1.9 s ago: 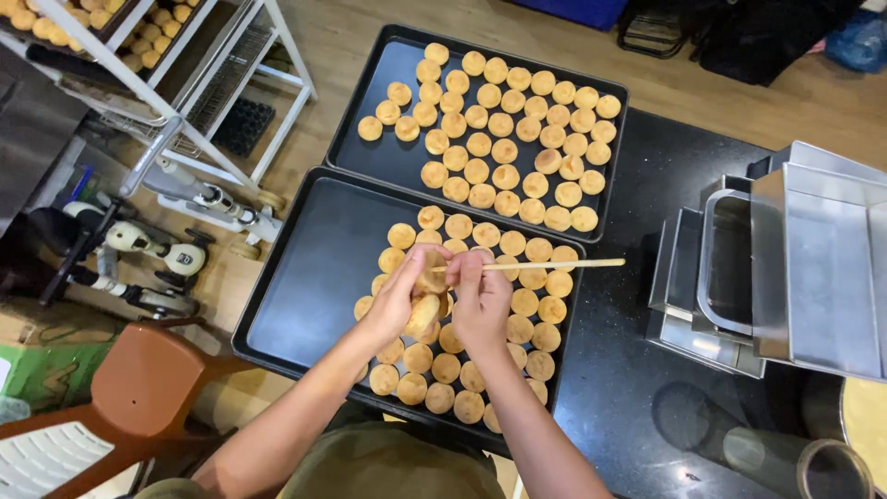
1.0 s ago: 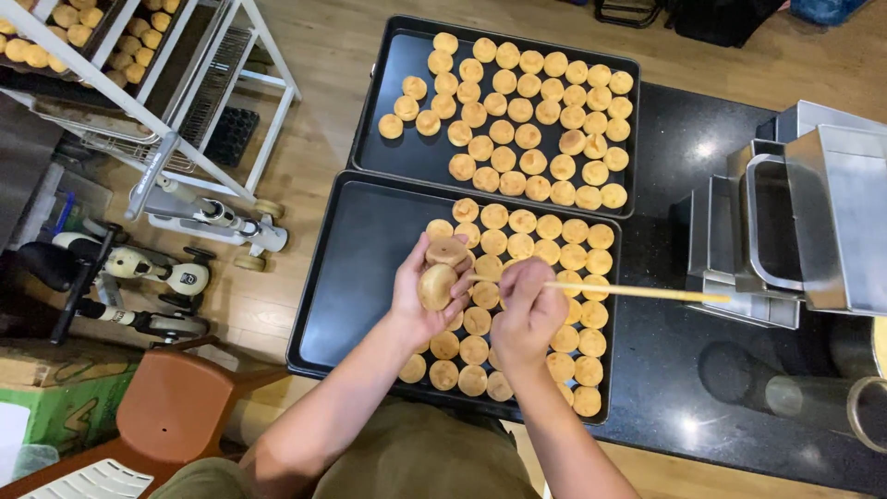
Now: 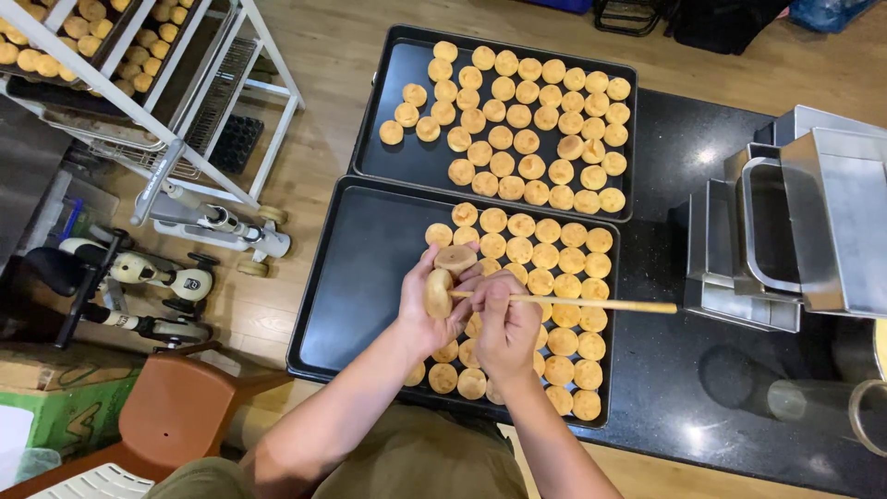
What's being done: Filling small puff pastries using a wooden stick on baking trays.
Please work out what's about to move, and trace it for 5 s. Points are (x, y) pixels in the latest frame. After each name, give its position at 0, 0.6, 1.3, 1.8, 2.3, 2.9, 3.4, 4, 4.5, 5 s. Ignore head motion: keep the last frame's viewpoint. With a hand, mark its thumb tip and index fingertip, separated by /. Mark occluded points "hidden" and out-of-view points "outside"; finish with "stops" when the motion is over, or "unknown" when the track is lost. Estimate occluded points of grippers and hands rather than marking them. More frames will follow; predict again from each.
wooden stick: (563, 301) (542, 289) (564, 290) (600, 296) (548, 274) (528, 280) (482, 263) (530, 308) (545, 249) (546, 207)
round golden puff pastry: (456, 259) (460, 271) (411, 237) (442, 208) stops
round golden puff pastry: (438, 292) (434, 303) (482, 286) (505, 285) (462, 267) (458, 271) (433, 237) (411, 209) (421, 202) (421, 202)
round golden puff pastry: (406, 115) (406, 115) (406, 115) (406, 115) (406, 115) (406, 115) (406, 115) (406, 115) (406, 115) (420, 141)
round golden puff pastry: (391, 132) (391, 132) (391, 132) (391, 132) (391, 132) (391, 132) (391, 132) (391, 132) (404, 149) (416, 166)
left hand: (431, 241)/(472, 246) (439, 249)/(479, 262) (426, 228)/(418, 229) (449, 208)/(433, 201) (443, 237)/(468, 259) (439, 244)/(448, 255) (434, 253)/(434, 271) (426, 225)/(417, 206) (409, 149)/(403, 109) (411, 122)/(413, 127)
right hand: (494, 283)/(477, 302) (474, 286)/(463, 303) (526, 276)/(500, 291) (553, 278)/(529, 293) (487, 255)/(473, 268) (478, 268)/(467, 280) (445, 263)/(447, 279) (492, 290)/(472, 302) (508, 236)/(489, 248) (504, 194)/(485, 208)

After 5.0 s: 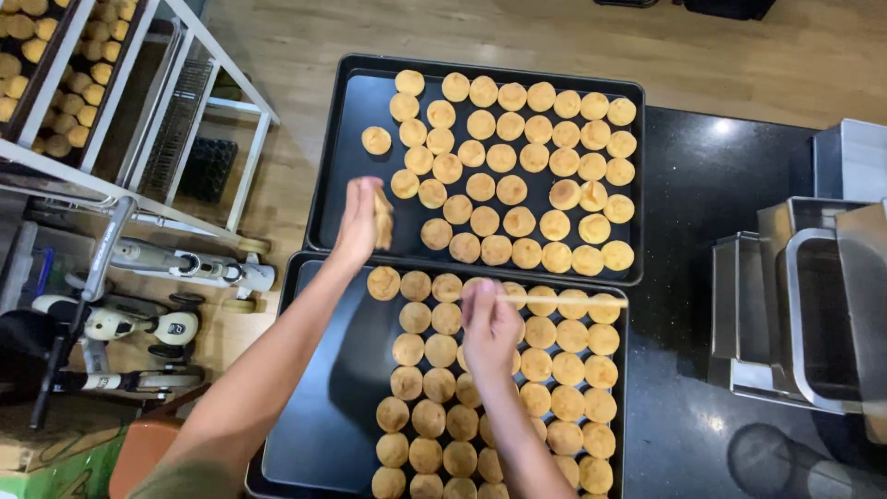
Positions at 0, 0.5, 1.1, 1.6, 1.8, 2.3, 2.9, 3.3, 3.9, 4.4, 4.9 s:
wooden stick: (541, 299) (436, 336) (289, 448) (390, 446) (420, 429) (415, 394) (410, 361) (438, 391) (393, 482) (409, 463) (430, 440)
round golden puff pastry: (381, 205) (313, 337) (230, 396) (275, 403) (295, 418) (315, 404) (334, 390) (347, 381) (345, 352) (363, 344) (375, 343)
round golden puff pastry: (381, 233) (299, 387) (201, 455) (241, 460) (262, 473) (310, 468) (327, 461) (324, 439) (325, 405) (353, 390) (368, 389)
left hand: (369, 180)/(375, 178) (301, 297)/(358, 310) (227, 350)/(288, 365) (267, 360)/(330, 373) (297, 382)/(342, 389) (347, 381)/(374, 383) (353, 370)/(375, 382) (329, 354)/(371, 363) (323, 329)/(364, 356) (338, 326)/(369, 341) (348, 331)/(371, 321)
right hand: (486, 284)/(464, 300) (355, 320)/(346, 337) (205, 410)/(212, 425) (305, 399)/(295, 409) (329, 398)/(325, 403) (317, 427)/(333, 420) (361, 376)/(361, 392) (377, 376)/(361, 393) (320, 434)/(313, 441) (340, 421)/(336, 427) (359, 419)/(357, 421)

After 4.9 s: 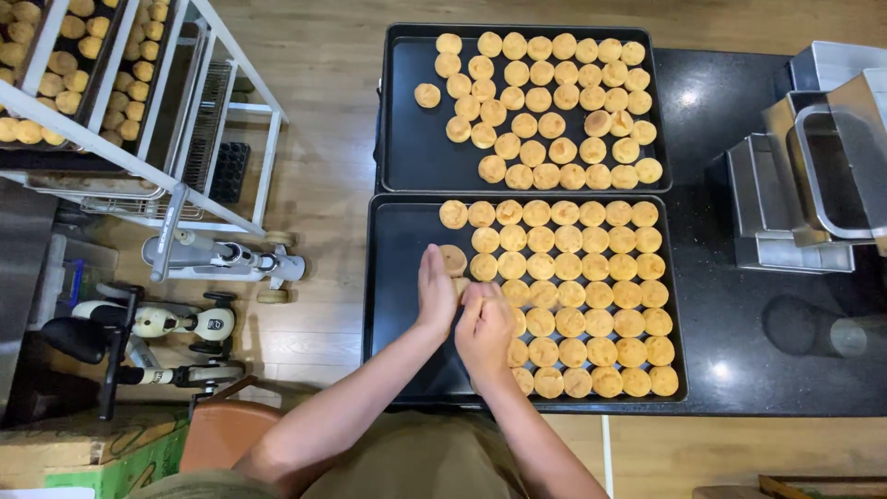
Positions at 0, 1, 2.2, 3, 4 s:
wooden stick: (534, 295) (566, 296) (638, 258) (568, 190) (563, 296)
round golden puff pastry: (450, 261) (452, 242) stops
round golden puff pastry: (459, 288) (454, 274) (460, 260) stops
round golden puff pastry: (520, 176) (520, 176) (501, 142) (498, 210) (470, 230)
round golden puff pastry: (492, 168) (492, 168) hidden (495, 273) (479, 267)
left hand: (429, 249)/(442, 246) (452, 292)/(431, 265) (506, 147)/(495, 134) (481, 200)/(502, 198) (444, 215)/(467, 217)
right hand: (474, 287)/(466, 299) (518, 278)/(502, 292) (592, 236)/(570, 250) (522, 189)/(511, 212) (504, 262)/(491, 281)

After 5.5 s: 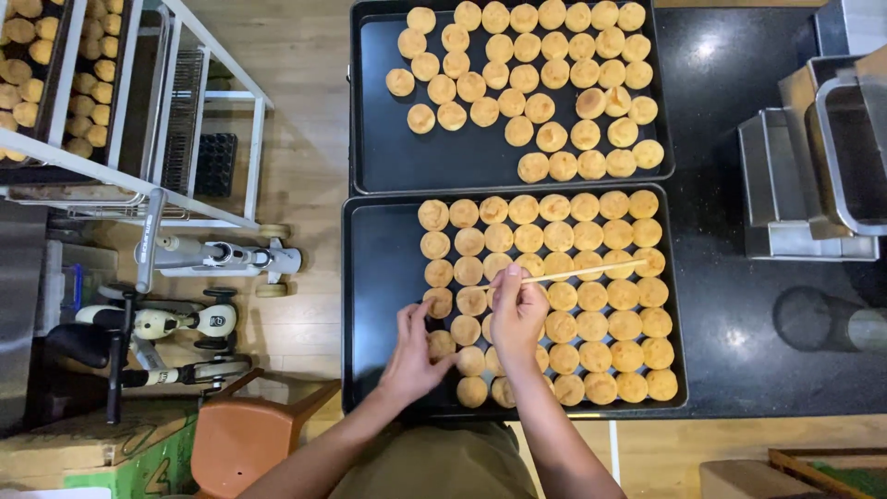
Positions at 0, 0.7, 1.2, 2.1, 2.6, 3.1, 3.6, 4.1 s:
wooden stick: (561, 276) (603, 190) (594, 170) (555, 231) (526, 276) (537, 314) (520, 349) hidden
round golden puff pastry: (452, 116) (452, 116) (449, 159) (442, 233) (445, 242) (448, 250) (434, 250) (431, 277)
round golden puff pastry: (421, 119) (437, 165) (449, 199) (434, 283) (440, 300) (437, 293) (433, 290) hidden
left hand: (457, 358)/(429, 298) (468, 130)/(448, 97) (426, 138)/(458, 150) (421, 210)/(454, 225) (439, 238)/(455, 248) (421, 234)/(461, 247) (410, 235)/(447, 251) (403, 264)/(423, 260)
right hand: (514, 268)/(496, 289) (546, 184)/(526, 206) (531, 153)/(508, 172) (459, 234)/(450, 250) (454, 263)/(452, 273) (452, 299)/(445, 313) (444, 309)/(430, 316) (427, 310)/(428, 323)

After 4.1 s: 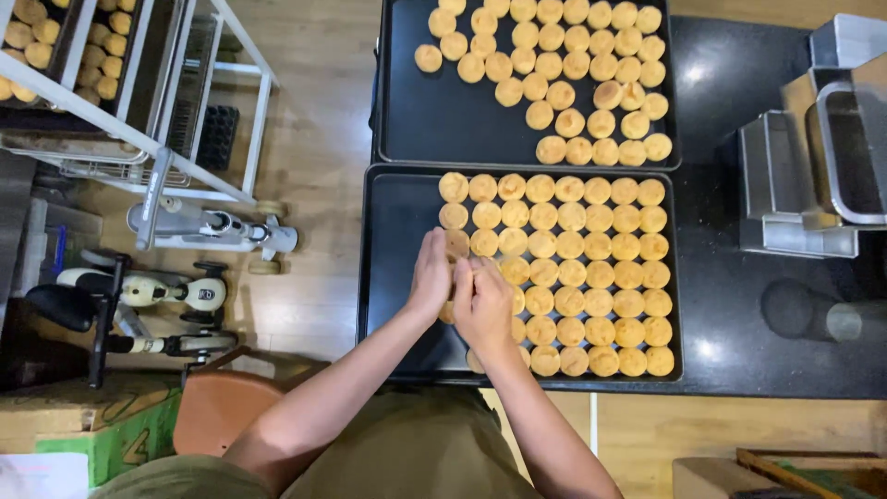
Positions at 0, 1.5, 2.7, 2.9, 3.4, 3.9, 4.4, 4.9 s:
wooden stick: hidden (556, 293) (697, 241) (689, 232) (733, 191) (675, 249) (609, 315) (544, 354)
round golden puff pastry: (456, 244) (444, 339) (459, 328) stops
round golden puff pastry: (570, 122) (570, 122) (570, 122) (568, 109) (565, 132) (514, 189) (459, 251) (455, 261)
round golden puff pastry: (541, 115) (541, 115) hidden hidden (549, 171) (501, 227) (449, 289) (444, 299)
left hand: (433, 230)/(447, 231) (455, 347)/(435, 328) (548, 129)/(573, 104) (563, 131)/(572, 106) (539, 113)/(563, 120) (497, 198)/(515, 197) (450, 226)/(480, 234) (439, 238)/(474, 246)
right hand: (463, 262)/(461, 277) (516, 290)/(500, 308) (656, 227)/(630, 241) (647, 220)/(626, 235) (655, 157)/(623, 169) (519, 198)/(515, 226) (531, 271)/(508, 284) (486, 312)/(465, 328)

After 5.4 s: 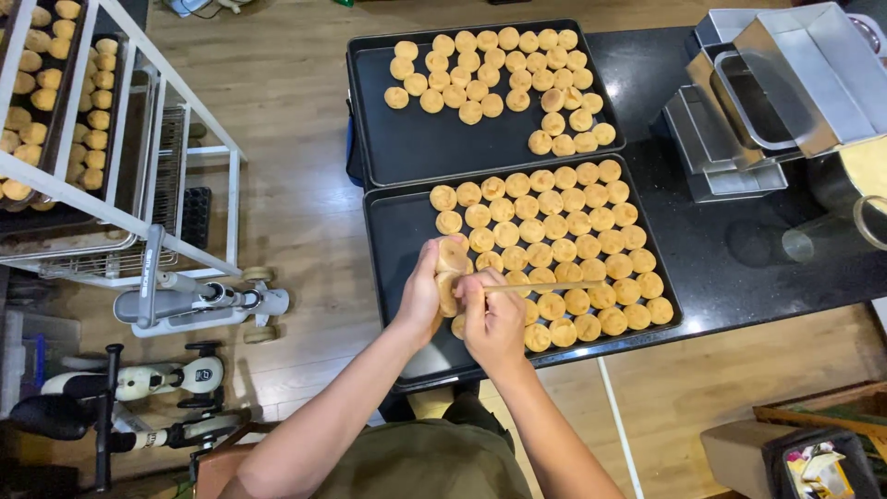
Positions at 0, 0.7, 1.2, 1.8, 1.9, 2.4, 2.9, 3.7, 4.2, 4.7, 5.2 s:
wooden stick: (532, 287) (535, 259) (520, 249) (517, 241) (518, 255) (530, 254) (546, 246) (607, 201) (626, 178) (606, 134) (565, 187)
round golden puff pastry: (452, 255) (460, 247) (448, 252) (451, 255) (449, 254) (436, 237) (414, 200) stops
round golden puff pastry: (449, 292) (461, 280) (453, 279) (456, 277) (455, 274) (443, 254) (416, 228) hidden hidden (433, 217) (433, 217)
round golden puff pastry: (492, 105) (492, 105) (492, 105) (492, 105) (492, 105) (492, 105) (492, 105) (492, 105) (497, 113) (517, 151) (490, 195)
round golden puff pastry: (470, 112) (470, 112) (470, 112) (470, 112) (470, 112) (470, 112) (470, 112) hidden hidden (509, 197) (483, 239)
left hand: (431, 244)/(459, 239) (440, 228)/(461, 231) (430, 237)/(448, 241) (436, 239)/(446, 246) (432, 236)/(445, 245) (423, 219)/(428, 227) (404, 222)/(384, 209) (484, 149)/(478, 111) (501, 121)/(489, 118) (483, 144)/(514, 159) (473, 180)/(498, 191)
right hand: (469, 277)/(460, 292) (492, 260)/(478, 277) (475, 255)/(465, 275) (474, 253)/(465, 274) (477, 256)/(466, 273) (500, 243)/(482, 257) (508, 242)/(495, 260) (572, 194)/(557, 211) (582, 172)/(569, 188) (549, 128)/(538, 149) (503, 182)/(496, 195)

